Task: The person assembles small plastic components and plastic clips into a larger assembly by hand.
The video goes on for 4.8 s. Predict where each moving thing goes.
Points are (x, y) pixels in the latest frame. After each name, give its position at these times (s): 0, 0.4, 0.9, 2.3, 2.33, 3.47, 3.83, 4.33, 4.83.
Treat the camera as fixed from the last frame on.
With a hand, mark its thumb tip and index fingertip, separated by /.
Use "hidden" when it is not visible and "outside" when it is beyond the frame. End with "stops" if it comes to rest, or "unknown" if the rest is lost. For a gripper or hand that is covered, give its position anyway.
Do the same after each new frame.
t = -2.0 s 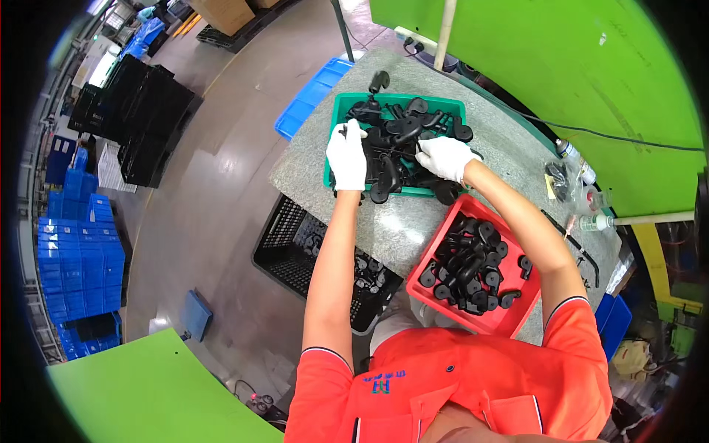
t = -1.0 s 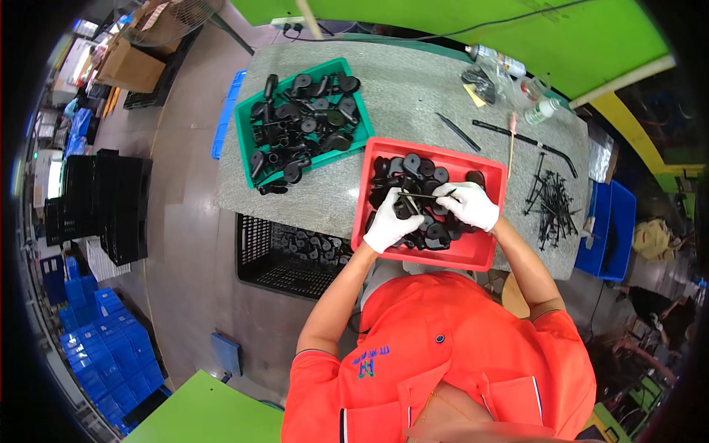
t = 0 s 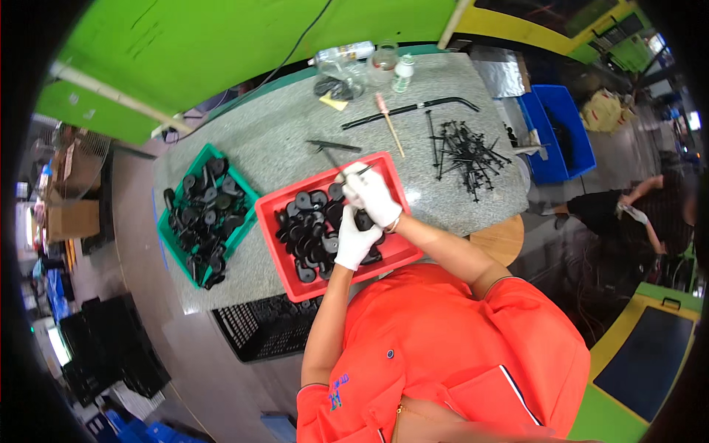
black plastic molding runner with clips: (335, 163) (396, 139) hidden hidden hidden hidden hidden hidden hidden
black plastic molding runner with clips: hidden hidden hidden hidden hidden (193, 218) (190, 206) (179, 222) (245, 205)
left hand: (382, 224)/(366, 207) (369, 233)/(361, 214) (363, 232)/(349, 212) (328, 260)/(324, 259) (329, 260)/(326, 259) (251, 336)/(250, 334) (244, 334)/(243, 332) (185, 274)/(147, 262) (251, 226)/(225, 189)
right hand: (346, 177)/(342, 181) (403, 156)/(395, 162) (474, 157)/(478, 148) (400, 345)/(396, 342) (401, 346)/(397, 344) (193, 223)/(200, 217) (193, 210)/(197, 203) (188, 229)/(193, 222) (256, 222)/(262, 212)

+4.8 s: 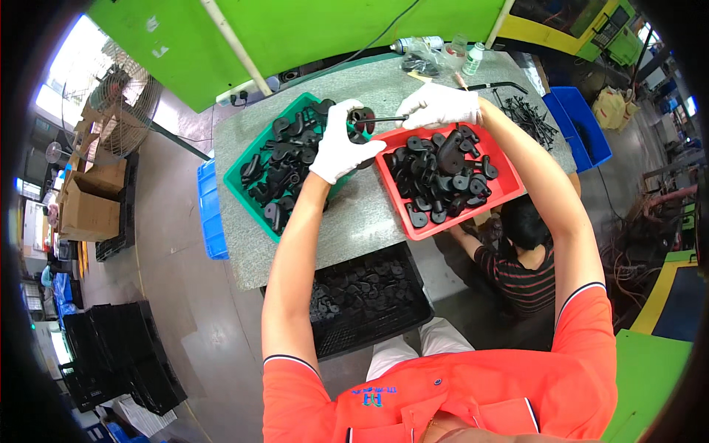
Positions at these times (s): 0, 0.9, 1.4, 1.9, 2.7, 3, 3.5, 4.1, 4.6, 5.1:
black plastic molding runner with clips: (385, 119) (431, 151) (459, 133) (463, 129) (514, 112) hidden hidden hidden hidden hidden
left hand: (382, 147)/(358, 106) (407, 144)/(400, 131) (418, 150)/(409, 133) (461, 201)/(456, 185) (454, 185)/(445, 173) (459, 189)/(446, 168) (459, 187)/(448, 171) (388, 206)/(382, 200) (346, 204)/(339, 200) (258, 171)/(217, 177)
right hand: (407, 128)/(403, 128) (442, 160)/(442, 163) (465, 152)/(458, 153) (471, 138)/(457, 142) (514, 118)/(515, 115) (526, 117)/(520, 112) (468, 126)/(464, 130) (297, 146)/(307, 147) (299, 141)/(307, 144) (321, 130)/(322, 132)

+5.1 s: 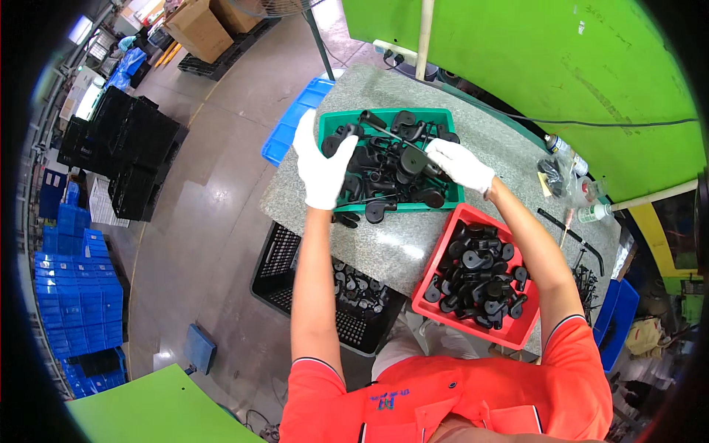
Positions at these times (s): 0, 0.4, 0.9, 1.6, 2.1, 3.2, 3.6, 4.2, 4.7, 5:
black plastic molding runner with clips: (403, 143) (485, 216) (501, 260) (508, 261) (512, 262) (521, 253) (557, 248) (565, 239) hidden hidden
left hand: (351, 142)/(315, 116) (461, 228)/(470, 185) (479, 257)/(468, 234) (496, 248)/(482, 237) (512, 254)/(503, 251) (488, 257)/(473, 243) (516, 295)/(524, 264) (516, 284)/(515, 280) (504, 284)/(504, 269) (510, 293)/(511, 264)
right hand: (431, 155)/(430, 156) (519, 242)/(510, 236) (517, 282)/(523, 281) (516, 282)/(525, 279) (511, 257)/(501, 273) (515, 248)/(509, 256) (549, 245)/(541, 259) (546, 234)/(544, 247) (587, 288)/(587, 288) (592, 296)/(602, 295)

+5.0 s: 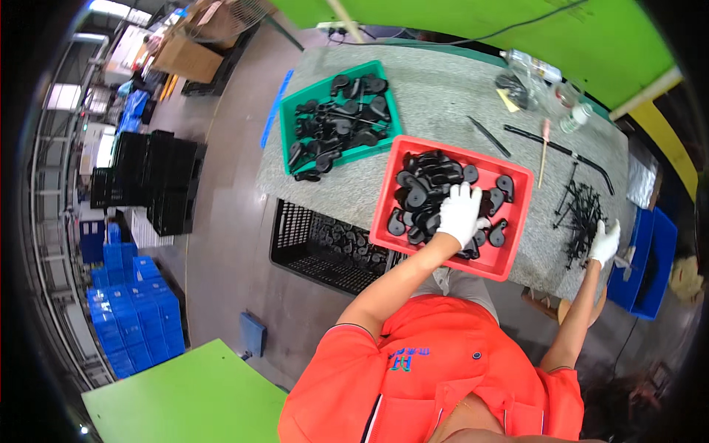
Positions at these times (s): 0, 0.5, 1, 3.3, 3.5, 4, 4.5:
black plastic molding runner with clips: (321, 159) (321, 159) (312, 162) (471, 186) (500, 190) (512, 165) (496, 186)
left hand: (485, 222)/(478, 190) (374, 203)/(368, 197) (310, 181)/(277, 172) (458, 185)/(463, 182) (461, 186)/(466, 182) (483, 213)/(469, 177) (483, 225)/(481, 210)
right hand: (602, 220)/(615, 218) (341, 150)/(342, 145) (320, 158)/(325, 158) (465, 191)/(467, 187) (489, 176)/(485, 189) (499, 160)/(503, 182) (492, 181)/(497, 183)

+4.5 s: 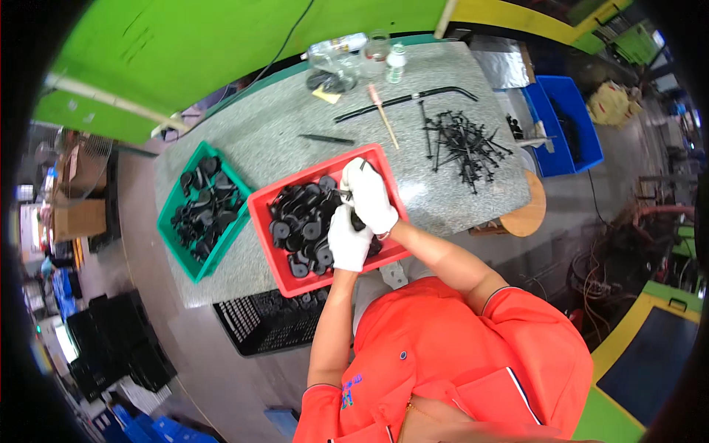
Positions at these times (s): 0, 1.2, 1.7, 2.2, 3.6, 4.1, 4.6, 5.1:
black plastic molding runner with clips: hidden (224, 180) (216, 185) (202, 162) (351, 154) (356, 127) (327, 148) (436, 181)
left hand: (371, 216)/(359, 206) (335, 243)/(309, 233) (259, 254)/(250, 251) (214, 234)/(209, 227) (337, 201)/(334, 185) (345, 196)/(333, 195) (319, 186)/(301, 164) (376, 243)/(372, 221)
right hand: (348, 177)/(354, 176) (231, 186)/(223, 181) (219, 184)/(219, 182) (195, 155)/(200, 154) (355, 146)/(351, 151) (359, 124)/(357, 124) (333, 154)/(338, 152) (388, 214)/(390, 207)

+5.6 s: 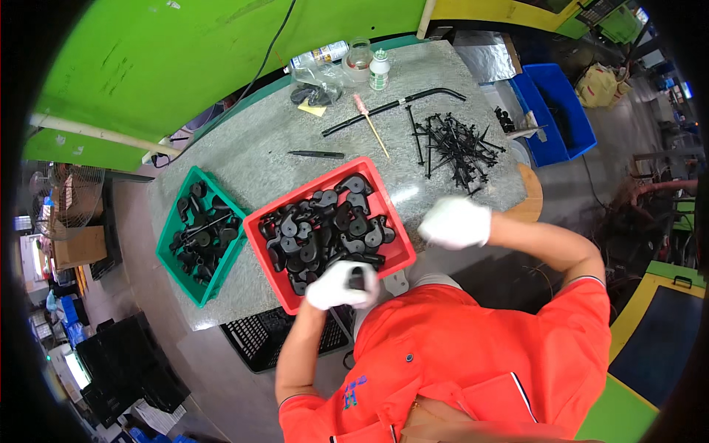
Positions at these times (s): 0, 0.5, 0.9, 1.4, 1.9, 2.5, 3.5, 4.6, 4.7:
black plastic molding runner with clips: hidden hidden (198, 236) (191, 229) (230, 272) (308, 233) (321, 179) (340, 143) (335, 144)
left hand: (372, 301)/(368, 293) (364, 224)/(349, 208) (324, 249)/(311, 244) (262, 291)/(252, 290) (263, 266)/(232, 248) (308, 240)/(296, 233) (288, 240)/(272, 229) (361, 210)/(338, 197) (351, 213)/(340, 202)
right hand: (433, 243)/(438, 233) (463, 140)/(456, 127) (302, 180)/(301, 174) (209, 217)/(212, 216) (263, 253)/(267, 253) (332, 226)/(335, 222) (344, 182)/(350, 193) (351, 146)/(348, 160) (349, 149)/(345, 162)

